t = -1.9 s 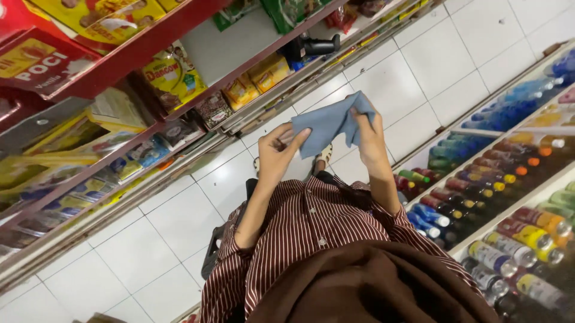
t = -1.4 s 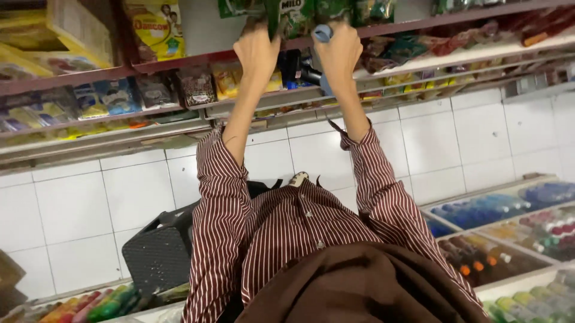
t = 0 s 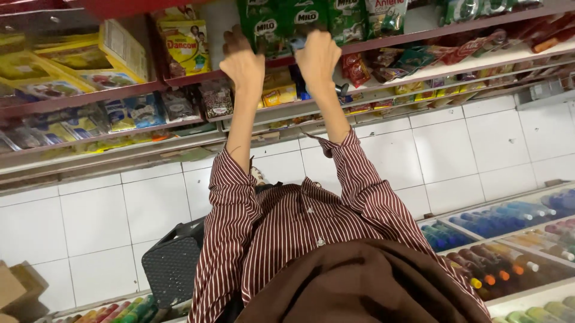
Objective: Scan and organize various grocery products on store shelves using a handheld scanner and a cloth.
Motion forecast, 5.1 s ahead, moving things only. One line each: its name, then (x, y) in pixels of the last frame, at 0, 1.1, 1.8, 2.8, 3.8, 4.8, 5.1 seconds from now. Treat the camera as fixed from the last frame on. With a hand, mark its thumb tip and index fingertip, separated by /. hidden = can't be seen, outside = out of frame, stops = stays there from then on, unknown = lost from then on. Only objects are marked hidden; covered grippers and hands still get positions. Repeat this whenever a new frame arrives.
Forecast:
blue cleaning cloth: (299, 45) (317, 59) (342, 70) (403, 58) (451, 67) (457, 56) (518, 67)
left hand: (262, 40)/(237, 25) (286, 43)/(277, 10) (305, 39)/(302, 8) (372, 22)/(362, 2) (404, 39)/(405, 14) (438, 45)/(441, 19) (461, 37)/(465, 14)
right hand: (306, 44)/(307, 32) (308, 50)/(316, 23) (350, 49)/(357, 40) (402, 35)/(411, 30) (459, 53)/(454, 33) (462, 56)/(463, 43) (519, 40)/(530, 30)

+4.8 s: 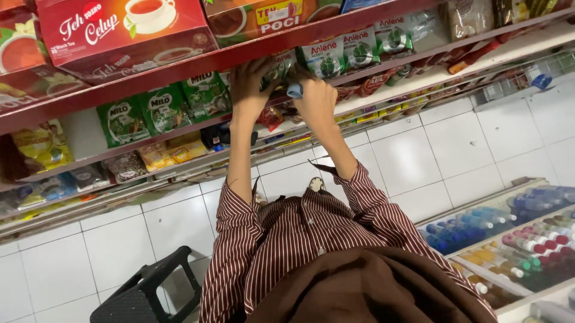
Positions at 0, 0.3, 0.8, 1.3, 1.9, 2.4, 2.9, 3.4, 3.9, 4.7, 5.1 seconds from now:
blue cleaning cloth: (296, 92) (346, 97) (350, 88) (326, 90) (314, 94) (346, 81) (361, 78) (386, 75) (410, 75) (419, 65) (422, 73)
left hand: (278, 82)/(272, 58) (291, 74)/(285, 54) (312, 70)/(300, 55) (275, 76)/(269, 52) (286, 89)/(264, 62) (298, 71)/(288, 48) (315, 60)/(310, 33) (321, 67)/(316, 42) (352, 64)/(349, 34) (414, 43)/(409, 29) (410, 48)/(404, 37)
right hand: (299, 91)/(297, 79) (338, 73)/(346, 62) (344, 71)/(350, 65) (324, 71)/(320, 57) (310, 76)/(311, 43) (339, 68)/(339, 49) (364, 60)/(366, 55) (386, 54)/(395, 44) (404, 49)/(421, 44) (417, 49)/(422, 41) (412, 47)/(414, 35)

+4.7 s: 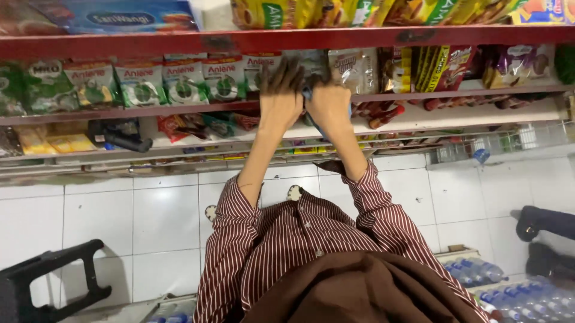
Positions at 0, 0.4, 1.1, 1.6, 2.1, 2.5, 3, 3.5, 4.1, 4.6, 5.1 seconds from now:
blue cleaning cloth: (311, 108) (314, 117) (344, 110) (339, 121) (377, 107) (384, 118) (378, 114) (395, 93) (413, 108) (430, 108) (483, 116)
left hand: (300, 85)/(300, 70) (296, 89)/(294, 76) (293, 93)/(296, 83) (299, 92)/(303, 81) (323, 86)/(316, 66) (334, 86)/(335, 67) (362, 85)/(358, 76) (362, 85)/(361, 74) (361, 83)/(362, 76) (367, 82)/(366, 77) (388, 80)/(390, 63)
right hand: (310, 92)/(316, 85) (307, 89)/(310, 78) (340, 97)/(338, 90) (327, 94)/(337, 97) (375, 93)/(378, 82) (381, 96)/(387, 88) (381, 72)/(395, 63) (391, 83)/(393, 82) (424, 78)/(441, 69) (431, 73)/(457, 68) (499, 89)/(506, 75)

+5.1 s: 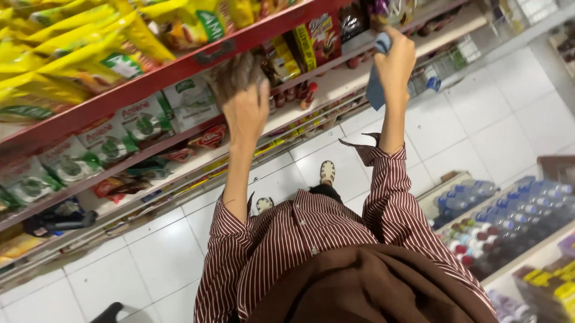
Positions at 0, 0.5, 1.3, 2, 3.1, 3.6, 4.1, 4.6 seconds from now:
blue cleaning cloth: (377, 76) (348, 97) (352, 109) (375, 92) (401, 82) (389, 92) (386, 79) (403, 90)
left hand: (266, 77)/(262, 60) (326, 63)/(293, 52) (319, 58)/(316, 43) (319, 52)/(312, 41) (333, 57)/(331, 38) (358, 54)/(349, 32) (360, 53)/(350, 33) (382, 77)/(379, 57)
right hand: (380, 47)/(381, 32) (339, 79)/(322, 51) (349, 86)/(340, 67) (367, 63)/(383, 32) (401, 53)/(397, 21) (383, 63)/(388, 57) (371, 39)/(374, 28) (385, 41)/(396, 27)

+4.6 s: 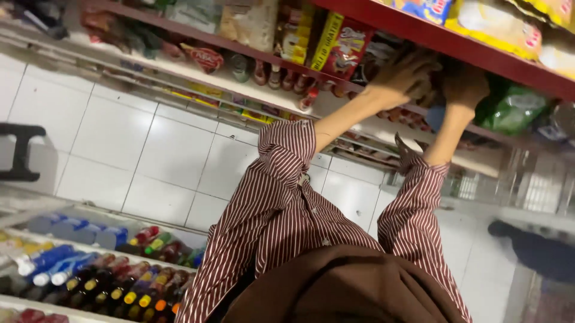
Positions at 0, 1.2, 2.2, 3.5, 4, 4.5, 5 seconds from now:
blue cleaning cloth: (437, 115) (248, 201) (300, 175) (500, 147) (484, 134) (336, 138) (408, 180)
left hand: (427, 85)/(438, 64) (221, 208)/(228, 191) (293, 148)/(309, 148) (318, 128)/(298, 106) (324, 131)/(305, 107) (342, 146)/(327, 129) (391, 189)/(394, 175)
right hand: (454, 56)/(473, 49) (266, 183)/(263, 170) (303, 190)/(310, 162) (486, 153)/(502, 155) (462, 137)/(490, 140) (343, 147)/(345, 131) (404, 178)/(419, 173)

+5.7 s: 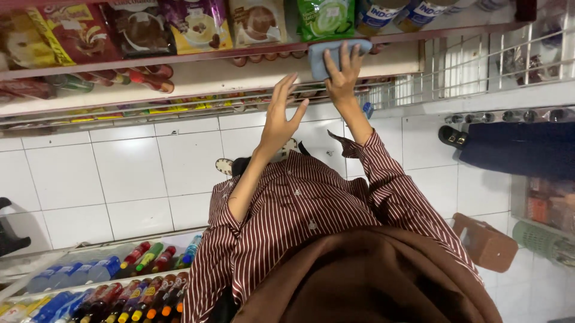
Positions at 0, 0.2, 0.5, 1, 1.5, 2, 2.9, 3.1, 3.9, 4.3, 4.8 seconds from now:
blue cleaning cloth: (336, 57) (304, 63) (260, 64) (173, 74) (263, 56) (201, 46) (176, 102) (208, 84) (108, 38) (16, 80) outside
left hand: (307, 102)/(297, 74) (291, 102)/(272, 71) (259, 103)/(237, 75) (190, 106)/(164, 88) (169, 114)/(167, 108) (169, 117)/(168, 110) (165, 118)/(168, 102) (197, 116)/(193, 99) (115, 140)/(110, 129) (102, 166)/(98, 157) (56, 172)/(54, 165)
right hand: (331, 68)/(326, 49) (305, 63)/(291, 56) (266, 62)/(246, 58) (180, 80)/(154, 72) (265, 63)/(244, 57) (209, 50)/(176, 49) (187, 116)/(160, 113) (216, 96)/(195, 93) (126, 64)/(89, 59) (33, 98)/outside outside

